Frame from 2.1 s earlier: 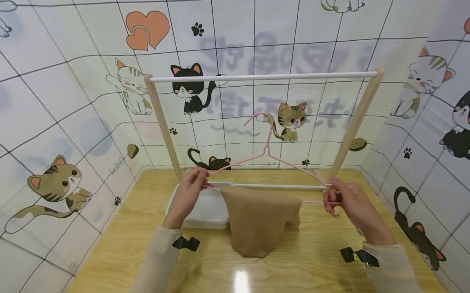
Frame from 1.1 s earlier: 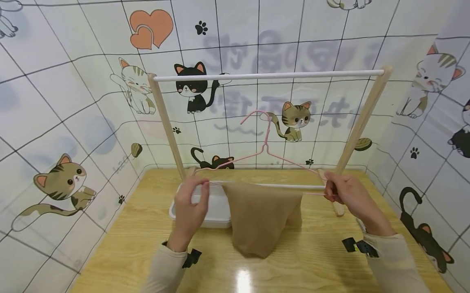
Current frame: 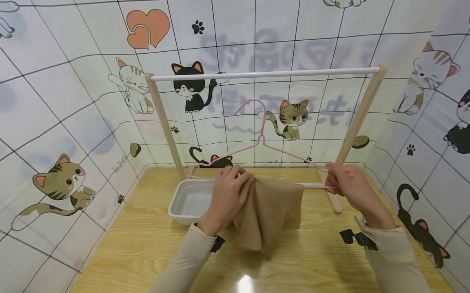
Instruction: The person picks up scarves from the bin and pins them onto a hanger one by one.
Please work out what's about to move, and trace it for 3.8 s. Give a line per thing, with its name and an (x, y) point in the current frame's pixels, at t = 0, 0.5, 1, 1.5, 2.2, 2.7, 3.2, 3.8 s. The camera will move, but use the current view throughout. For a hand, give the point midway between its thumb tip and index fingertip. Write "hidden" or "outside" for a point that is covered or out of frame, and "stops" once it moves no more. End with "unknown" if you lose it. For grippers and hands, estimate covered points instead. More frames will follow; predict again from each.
pink wire hanger: (261, 145) (253, 147) (248, 148) (258, 143) stops
tan scarf: (269, 212) (265, 218) (269, 218) (269, 214) (263, 217) (261, 215) (261, 214) (257, 211)
left hand: (257, 179) (282, 189) (287, 183) (236, 185) (239, 190) (236, 193) (235, 190) (306, 204)
right hand: (336, 177) (330, 176) (324, 177) (334, 176) stops

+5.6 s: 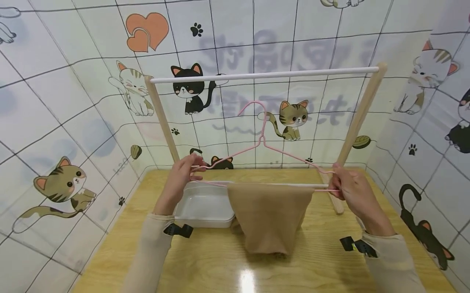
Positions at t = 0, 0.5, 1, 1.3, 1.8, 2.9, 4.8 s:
pink wire hanger: (261, 146) (261, 148) (259, 146) (258, 140) (257, 134) (257, 142) (259, 141)
tan scarf: (269, 216) (268, 218) (266, 216) (266, 208) (265, 201) (262, 204) (260, 207)
left hand: (204, 157) (217, 176) (204, 172) (201, 170) (199, 166) stops
right hand: (341, 177) (339, 177) (336, 170) (358, 166) (379, 176) (383, 198) (379, 220)

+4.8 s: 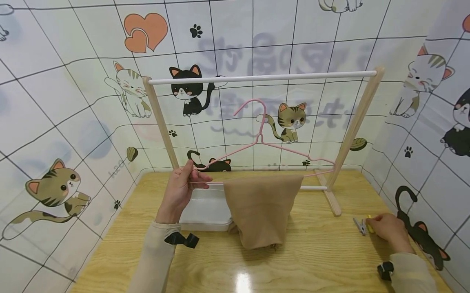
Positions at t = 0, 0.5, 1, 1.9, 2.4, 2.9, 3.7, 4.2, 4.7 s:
pink wire hanger: (259, 143) (259, 144) (259, 145) (258, 146) (258, 147) (258, 148) (260, 153) stops
yellow clothespin: (370, 225) (373, 226) (374, 224) (375, 214) (370, 206) (364, 201) (355, 197) (346, 191) (326, 187)
right hand: (376, 221) (383, 220) (380, 219) (380, 211) (379, 203) (373, 200) (367, 198) (359, 193) (339, 190)

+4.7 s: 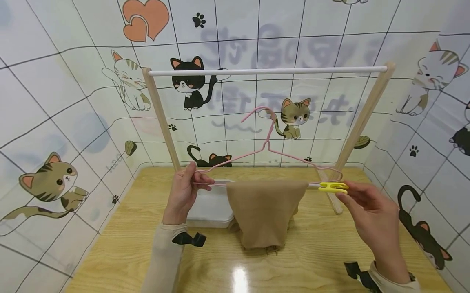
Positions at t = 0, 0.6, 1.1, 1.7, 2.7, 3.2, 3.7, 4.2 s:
pink wire hanger: (267, 151) (268, 153) (269, 155) (271, 155) (272, 156) stops
yellow clothespin: (333, 187) (314, 190) (298, 190) (288, 188) (263, 187) (251, 186) (245, 186) (241, 186)
right hand: (345, 189) (325, 191) (309, 191) (299, 189) (273, 187) (260, 185) (253, 184) (248, 184)

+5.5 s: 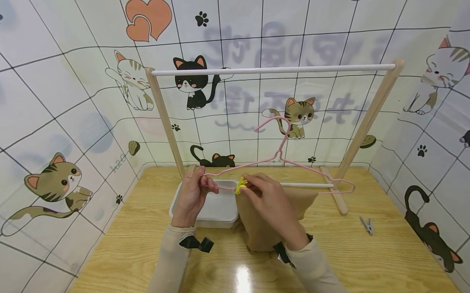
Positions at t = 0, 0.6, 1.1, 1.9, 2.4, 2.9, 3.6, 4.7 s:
tan scarf: (262, 222) (263, 221) (265, 218) (268, 216) stops
right hand: (244, 183) (246, 182) (259, 184) (280, 183) (297, 180) (327, 177) (371, 178) (373, 200)

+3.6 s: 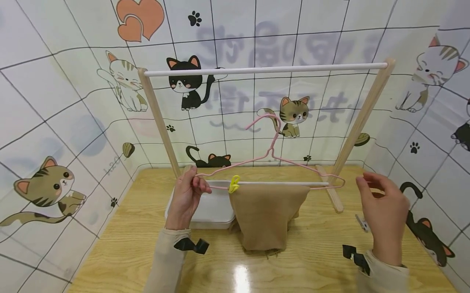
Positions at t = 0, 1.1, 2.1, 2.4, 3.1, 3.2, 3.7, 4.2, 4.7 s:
gray clothespin: (363, 223) (363, 223) (363, 223) (363, 223) (363, 223) (363, 223) (365, 219) (368, 214) (370, 210)
right hand: (365, 175) (367, 197) (363, 207) (363, 209) (360, 214) (360, 215) (362, 219) (361, 216) (370, 206)

